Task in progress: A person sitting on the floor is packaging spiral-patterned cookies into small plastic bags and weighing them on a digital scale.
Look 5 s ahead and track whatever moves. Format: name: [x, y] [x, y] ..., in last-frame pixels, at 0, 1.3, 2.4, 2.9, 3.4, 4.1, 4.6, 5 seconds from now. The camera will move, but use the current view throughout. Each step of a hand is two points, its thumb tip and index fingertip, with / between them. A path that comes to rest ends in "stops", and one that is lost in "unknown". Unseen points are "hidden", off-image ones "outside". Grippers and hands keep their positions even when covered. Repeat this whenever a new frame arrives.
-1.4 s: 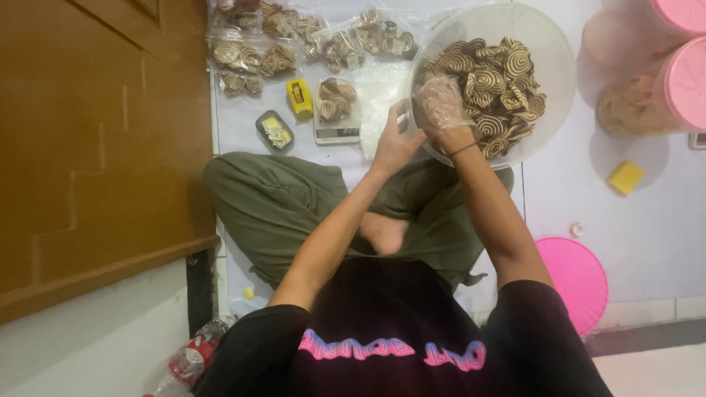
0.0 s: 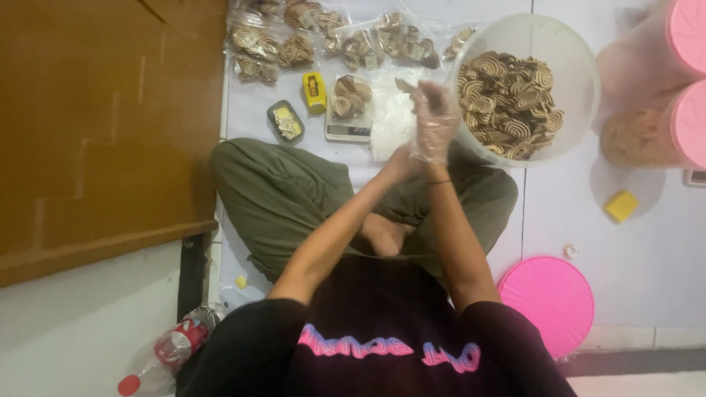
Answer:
small clear plastic bag of spiral cookies: [352, 96] [352, 96] [352, 96] [373, 52] [343, 111] [387, 93] [384, 107] [377, 107]
left hand: [459, 123]/[447, 106] [372, 166]/[376, 155] [376, 172]/[383, 165] [356, 138]/[361, 132] [334, 102]/[341, 83] [323, 82]/[324, 41] [328, 77]/[338, 86] [380, 84]/[363, 86]
right hand: [415, 86]/[423, 81] [381, 94]/[387, 92] [415, 77]/[401, 87] [350, 34]/[343, 33] [419, 81]/[442, 54] [382, 112]/[391, 91] [389, 117]/[394, 106] [378, 119]/[383, 104]

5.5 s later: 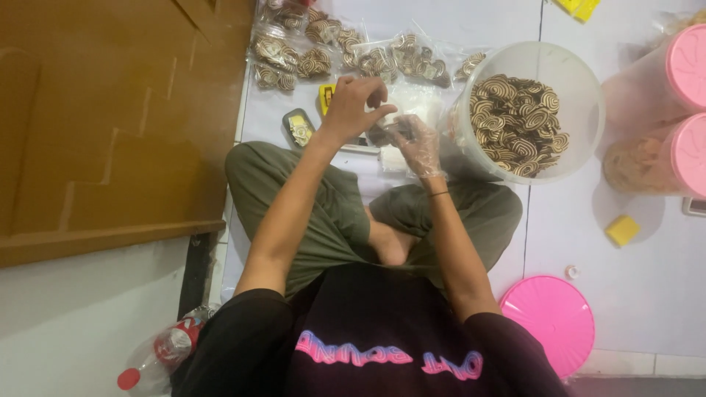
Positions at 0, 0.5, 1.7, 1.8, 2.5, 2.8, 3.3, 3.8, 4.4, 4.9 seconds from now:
small clear plastic bag of spiral cookies: [385, 129] [386, 129] [382, 131] [385, 128] [390, 124] [392, 126] [389, 132] [390, 119] [399, 129] [404, 129]
small pale yellow label: hidden hidden hidden hidden hidden [318, 109] [382, 90] hidden hidden hidden
left hand: [394, 108]/[382, 104] [392, 123]/[407, 86] [352, 123]/[355, 121] [338, 123]/[337, 118] [301, 130]/[302, 129] [316, 109]/[311, 105] [391, 112]/[385, 97] [393, 96]/[390, 103] [378, 87]/[375, 91] [382, 92]/[381, 98]
right hand: [387, 135]/[394, 122] [388, 134]/[390, 122] [402, 113]/[400, 112] [403, 110]/[401, 111] [410, 107]/[408, 106] [406, 109]/[405, 109] [399, 116]/[395, 112] [413, 106]/[429, 92] [413, 116]/[406, 115] [408, 113]/[419, 115]

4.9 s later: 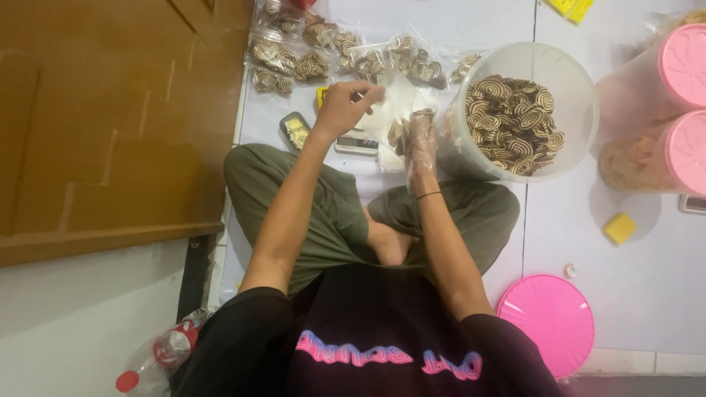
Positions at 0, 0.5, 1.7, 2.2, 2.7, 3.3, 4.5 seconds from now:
small clear plastic bag of spiral cookies: [405, 128] [409, 130] [399, 134] [400, 134] [399, 133] [396, 132] [378, 139]
left hand: [382, 90]/[381, 97] [389, 110]/[382, 111] [388, 128]/[385, 122] [391, 130]/[393, 124] [389, 129]/[392, 121] [398, 138]/[392, 138] [368, 117]/[374, 115]
right hand: [409, 112]/[419, 114] [422, 109]/[421, 112] [428, 112]/[414, 108] [421, 112]/[414, 107] [415, 117]/[416, 102] [412, 120]/[410, 103] [398, 137]/[418, 117]

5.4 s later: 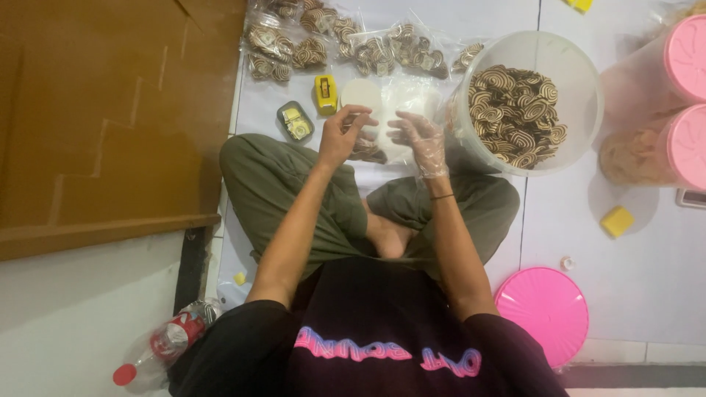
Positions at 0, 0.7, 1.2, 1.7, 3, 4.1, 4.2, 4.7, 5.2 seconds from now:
small clear plastic bag of spiral cookies: [373, 144] [377, 147] [385, 141] [391, 139] [400, 134] [398, 131] [398, 131] [399, 127] [393, 127]
left hand: [367, 115]/[372, 112] [363, 116]/[368, 119] [368, 118]/[372, 120] [376, 116]/[378, 111] [380, 108]/[384, 102] [374, 104]/[378, 104] [370, 104]/[377, 106] [379, 100]/[379, 95] [375, 107]/[377, 102]
right hand: [402, 120]/[398, 113] [411, 122]/[409, 116] [409, 126]/[407, 120] [413, 122]/[416, 116] [428, 118]/[427, 109] [429, 116]/[425, 113] [429, 116]/[425, 114] [426, 115]/[426, 107] [423, 112]/[423, 108]

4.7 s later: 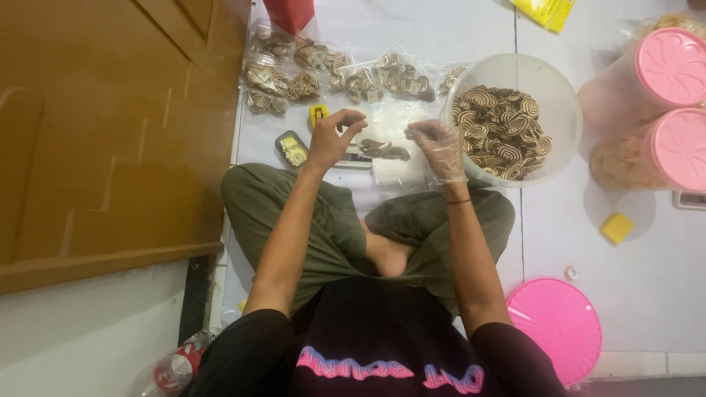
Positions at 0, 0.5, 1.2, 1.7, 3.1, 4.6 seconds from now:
left hand: [364, 124]/[363, 119] [361, 130]/[363, 126] [361, 131]/[363, 127] [366, 134]/[362, 126] [363, 124]/[367, 121] [391, 137]/[390, 133]
right hand: [409, 133]/[408, 126] [406, 131]/[405, 127] [407, 132]/[405, 129] [411, 137]/[403, 127] [412, 129]/[408, 121] [393, 139]/[397, 135]

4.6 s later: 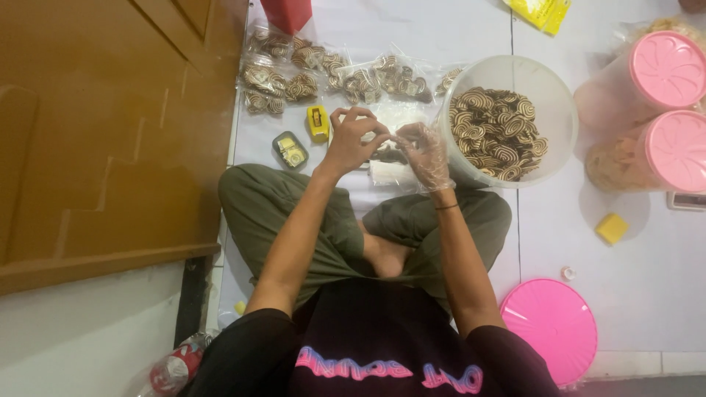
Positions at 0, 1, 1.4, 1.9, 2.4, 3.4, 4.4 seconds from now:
small clear plastic bag of spiral cookies: [388, 151] [402, 159] [367, 182] [354, 183] [392, 148] [398, 154] [397, 152]
left hand: [389, 137]/[389, 133] [316, 110]/[322, 109] [373, 115]/[377, 132] [325, 109]/[337, 128] [318, 149]/[315, 145] [320, 130]/[317, 132] [323, 137]/[323, 138]
right hand: [392, 139]/[396, 135] [403, 137]/[403, 140] [376, 159]/[371, 158] [371, 153]/[364, 156] [410, 126]/[401, 128] [417, 138]/[411, 138] [416, 137]/[406, 138]

